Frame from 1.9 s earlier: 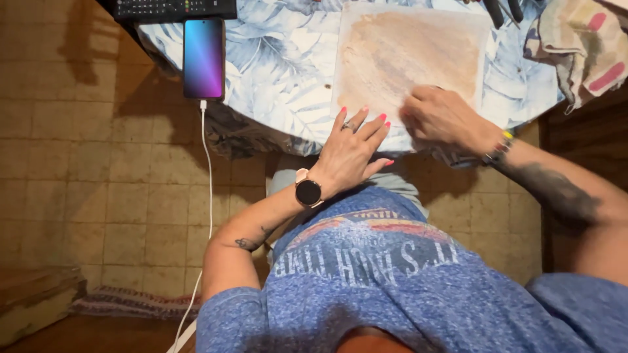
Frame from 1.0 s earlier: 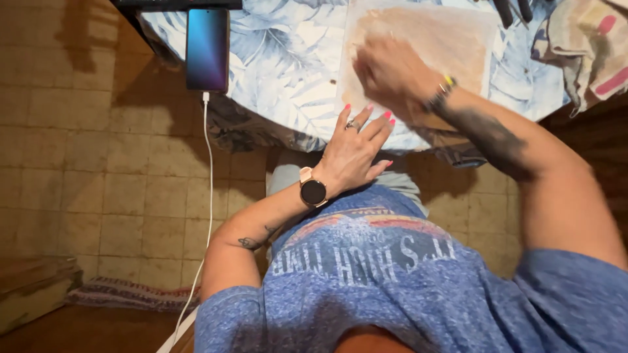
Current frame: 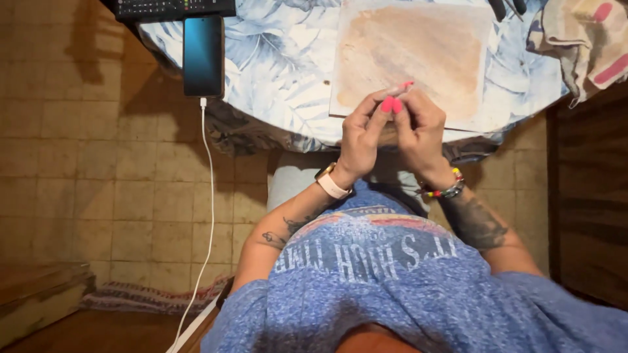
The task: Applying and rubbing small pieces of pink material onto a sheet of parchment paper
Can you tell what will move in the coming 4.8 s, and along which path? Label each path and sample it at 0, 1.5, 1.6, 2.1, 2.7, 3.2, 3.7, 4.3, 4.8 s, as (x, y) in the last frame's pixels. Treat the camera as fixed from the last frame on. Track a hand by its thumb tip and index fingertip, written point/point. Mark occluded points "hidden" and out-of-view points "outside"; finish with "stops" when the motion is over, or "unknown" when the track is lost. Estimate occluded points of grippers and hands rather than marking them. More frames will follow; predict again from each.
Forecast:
left hand: (387, 101)/(400, 90) (389, 157)/(385, 123) (388, 158)/(386, 121) (383, 158)/(385, 122) (381, 158)/(385, 122) (381, 157)/(384, 123) (380, 157)/(384, 123) (379, 154)/(383, 121) (376, 153)/(381, 120)
right hand: (395, 99)/(391, 110) (379, 96)/(386, 95) (354, 62)/(367, 69) (427, 120)/(431, 113) (428, 124)/(426, 118) (360, 77)/(371, 78) (369, 88)/(375, 87) (415, 119)/(417, 111) (423, 118)/(421, 112)

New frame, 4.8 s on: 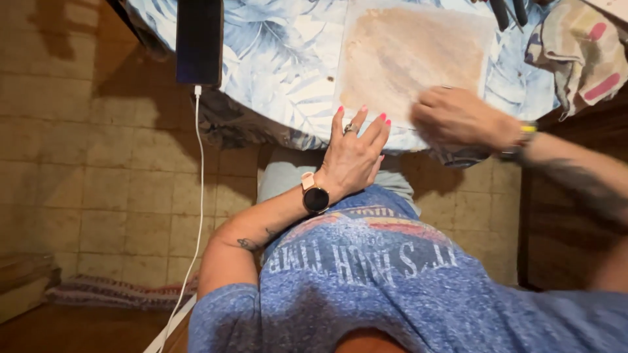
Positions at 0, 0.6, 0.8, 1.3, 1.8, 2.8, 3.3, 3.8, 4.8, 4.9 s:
left hand: (379, 159)/(386, 126) (408, 122)/(418, 97) (410, 122)/(418, 101) (408, 139)/(409, 110) (387, 162)/(391, 128) (382, 164)/(388, 128) (382, 165)/(388, 129) (395, 127)/(392, 96) (400, 146)/(401, 111) (394, 158)/(395, 121)
right hand: (426, 126)/(424, 119) (410, 106)/(413, 120) (414, 103)/(418, 120) (425, 114)/(427, 115) (361, 67)/(372, 68) (412, 125)/(417, 120) (368, 83)/(379, 86) (414, 99)/(419, 101) (429, 117)/(432, 113) (434, 126)/(435, 118)

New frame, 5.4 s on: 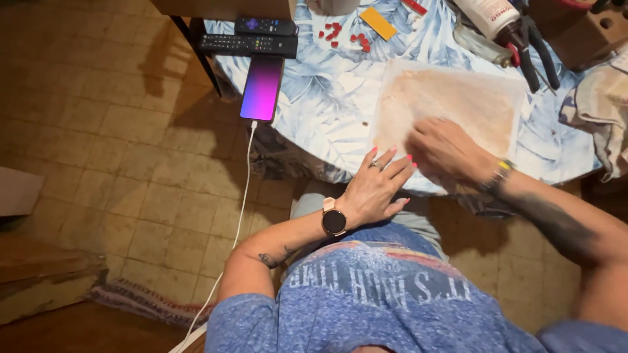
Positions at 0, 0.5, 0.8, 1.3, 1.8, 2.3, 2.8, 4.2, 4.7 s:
left hand: (406, 203)/(414, 168) (404, 203)/(415, 169) (402, 204)/(412, 169) (402, 204)/(412, 170) (416, 170)/(418, 139) (423, 156)/(427, 138) (426, 163)/(431, 150) (405, 206)/(415, 172) (402, 205)/(414, 171)
right hand: (413, 152)/(418, 148) (395, 132)/(405, 133) (443, 173)/(445, 167) (400, 140)/(406, 138) (446, 146)/(451, 150) (429, 142)/(429, 156) (434, 148)/(441, 166) (431, 161)/(438, 164) (450, 176)/(453, 172)

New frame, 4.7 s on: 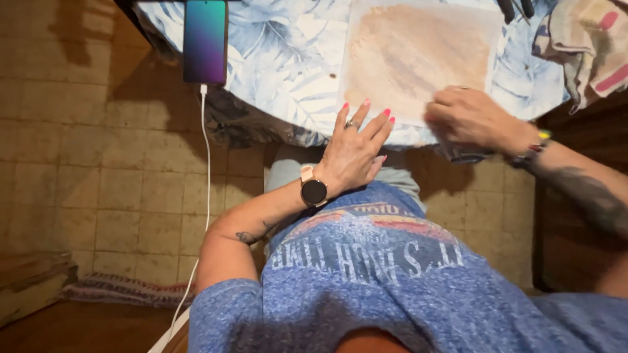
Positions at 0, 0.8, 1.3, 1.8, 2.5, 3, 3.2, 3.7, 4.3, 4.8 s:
small reddish piece with a shiny edge: hidden hidden (406, 98) (408, 109) hidden hidden hidden hidden (402, 75) (403, 84)
left hand: (382, 159)/(392, 121) (388, 156)/(392, 120) (407, 104)/(410, 90) (409, 110)/(416, 103) (398, 155)/(397, 115) (388, 155)/(393, 116) (389, 158)/(395, 117) (391, 162)/(395, 115) (391, 97)/(398, 62) (398, 110)/(400, 86)
right hand: (430, 121)/(433, 117) (478, 121)/(475, 116) (406, 101)/(400, 115) (413, 105)/(407, 124) (412, 106)/(422, 104) (440, 128)/(438, 116) (426, 120)/(425, 111) (432, 111)/(426, 109) (405, 80)/(408, 94) (406, 89)/(411, 96)

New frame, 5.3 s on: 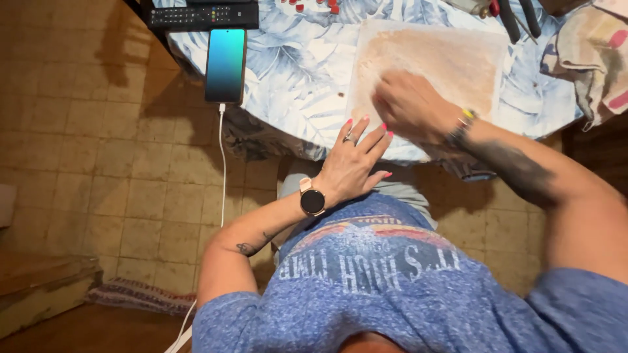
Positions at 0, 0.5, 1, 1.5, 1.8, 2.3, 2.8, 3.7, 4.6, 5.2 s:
small reddish piece with a shiny edge: hidden hidden hidden hidden (387, 103) (389, 116) hidden hidden (411, 116) (407, 120)
left hand: (387, 173)/(390, 135) (378, 172)/(389, 135) (377, 170)/(389, 135) (392, 137)/(398, 110) (389, 109)/(393, 102) (375, 106)/(391, 115) (395, 133)/(398, 111) (395, 160)/(391, 125) (410, 118)/(415, 110) (409, 132)/(412, 112)
right hand: (380, 98)/(386, 98) (440, 139)/(444, 137) (387, 99)/(398, 102) (418, 119)/(421, 126) (387, 107)/(383, 122) (394, 114)/(388, 129) (421, 125)/(426, 124) (465, 134)/(462, 130) (413, 112)/(411, 136) (406, 118)/(405, 138)

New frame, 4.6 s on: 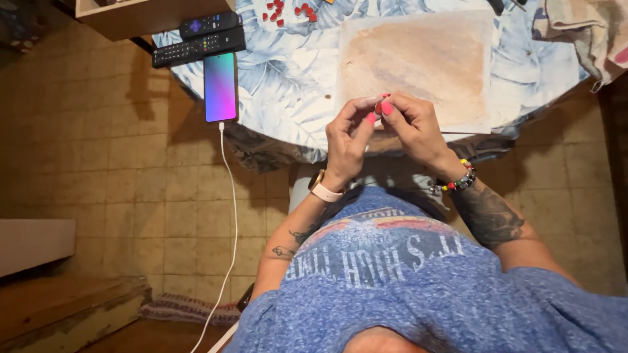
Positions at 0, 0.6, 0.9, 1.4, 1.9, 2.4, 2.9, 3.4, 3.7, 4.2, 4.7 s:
small reddish piece with a shiny edge: (379, 108) (376, 112) hidden hidden hidden hidden (372, 98) (339, 101) (336, 103) (342, 106) hidden
left hand: (376, 111)/(381, 102) (379, 124)/(378, 105) (385, 145)/(376, 116) (382, 164)/(377, 127) (380, 165)/(376, 128) (379, 163)/(374, 127) (364, 111)/(360, 91) (333, 96)/(342, 103) (325, 101)/(339, 100) (345, 115)/(341, 100) (385, 168)/(378, 130)
right hand: (381, 105)/(384, 127) (374, 111)/(378, 130) (400, 121)/(409, 117) (350, 81)/(359, 80) (404, 121)/(407, 114) (414, 122)/(414, 111) (378, 100)/(384, 109) (341, 97)/(342, 115) (340, 97)/(343, 115) (344, 102)/(350, 118) (405, 114)/(408, 111)

